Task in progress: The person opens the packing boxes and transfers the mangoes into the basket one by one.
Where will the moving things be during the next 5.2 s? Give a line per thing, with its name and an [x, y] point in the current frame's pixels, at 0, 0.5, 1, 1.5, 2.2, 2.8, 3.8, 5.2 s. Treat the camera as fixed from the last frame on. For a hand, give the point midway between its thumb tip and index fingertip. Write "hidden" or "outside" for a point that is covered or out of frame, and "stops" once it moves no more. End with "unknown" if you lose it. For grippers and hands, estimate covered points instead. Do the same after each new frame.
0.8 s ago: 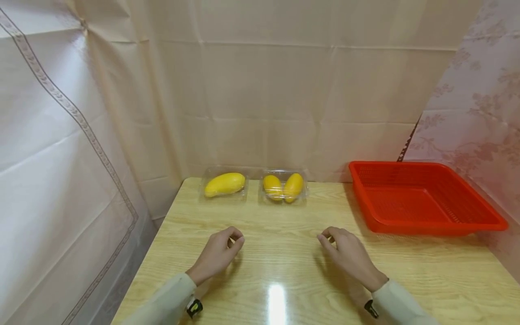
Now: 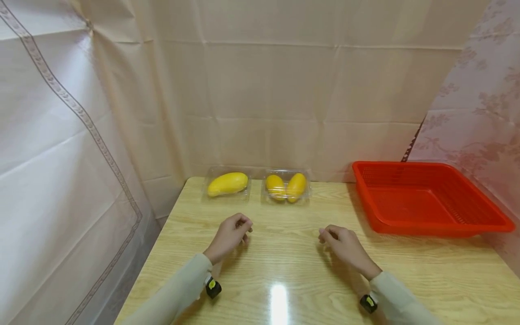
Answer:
left hand: [252, 223] [262, 215] [261, 210] [260, 202] [261, 198] [263, 193] stops
right hand: [320, 234] [319, 229] [317, 225] [317, 217] [318, 209] [316, 202] [310, 197] [310, 202]

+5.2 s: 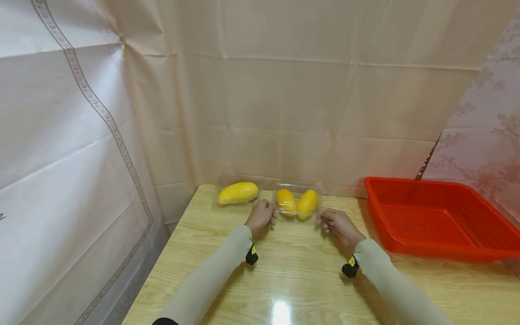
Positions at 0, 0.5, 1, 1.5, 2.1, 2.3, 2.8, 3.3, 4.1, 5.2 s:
clear plastic clamshell box: [297, 202] [298, 204] [299, 210] [299, 216] [301, 227] [301, 231] [298, 243] [298, 252] [298, 257] [298, 257]
yellow mango: [307, 204] [308, 206] [310, 211] [311, 218] [314, 230] [314, 234] [311, 245] [312, 254] stops
yellow mango: [286, 202] [287, 203] [288, 210] [288, 216] [289, 228] [288, 232] [285, 244] [284, 254] [284, 258] [282, 258]
left hand: [275, 206] [275, 210] [277, 217] [277, 226] [276, 240] [275, 245] [272, 260] [271, 270] [271, 274] [270, 276]
right hand: [320, 214] [322, 218] [324, 223] [326, 231] [329, 245] [328, 250] [327, 262] [329, 274] [328, 281] [313, 290]

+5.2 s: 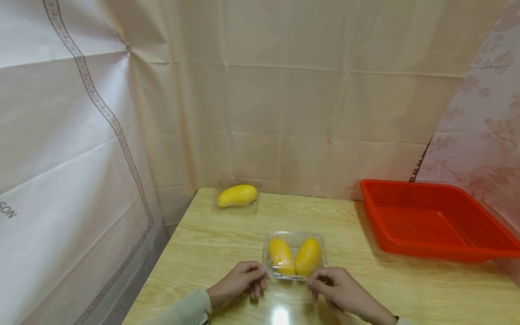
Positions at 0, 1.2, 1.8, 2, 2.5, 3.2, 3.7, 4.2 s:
right hand: [310, 287] [290, 276] [292, 276] [291, 276] [302, 277] [300, 274] [307, 276] [313, 279]

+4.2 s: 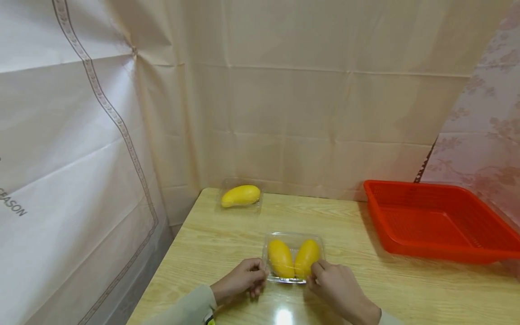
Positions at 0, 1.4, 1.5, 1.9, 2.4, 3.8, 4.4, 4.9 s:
right hand: [315, 279] [321, 254] [322, 252] [327, 244] [328, 233] [328, 223] [326, 225] [324, 227]

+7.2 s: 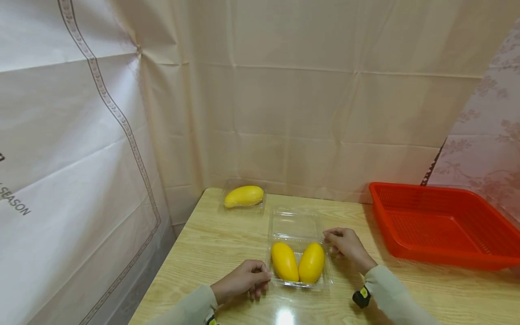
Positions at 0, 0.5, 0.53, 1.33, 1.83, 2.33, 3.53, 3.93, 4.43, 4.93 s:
right hand: [325, 234] [326, 237] [326, 237] [326, 237] [322, 242] [312, 260] [309, 266] stops

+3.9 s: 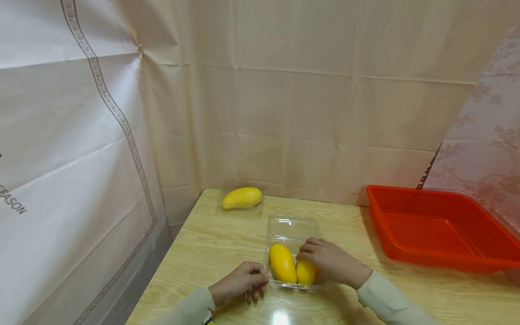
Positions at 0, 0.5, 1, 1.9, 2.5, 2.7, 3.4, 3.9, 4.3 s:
yellow mango: [308, 267] [308, 267] [308, 268] [307, 268] [306, 267] [306, 265] [307, 258] [307, 256] [308, 254]
right hand: [306, 269] [305, 271] [306, 271] [308, 269] [307, 268] [307, 267] [306, 260] [307, 257] [308, 256]

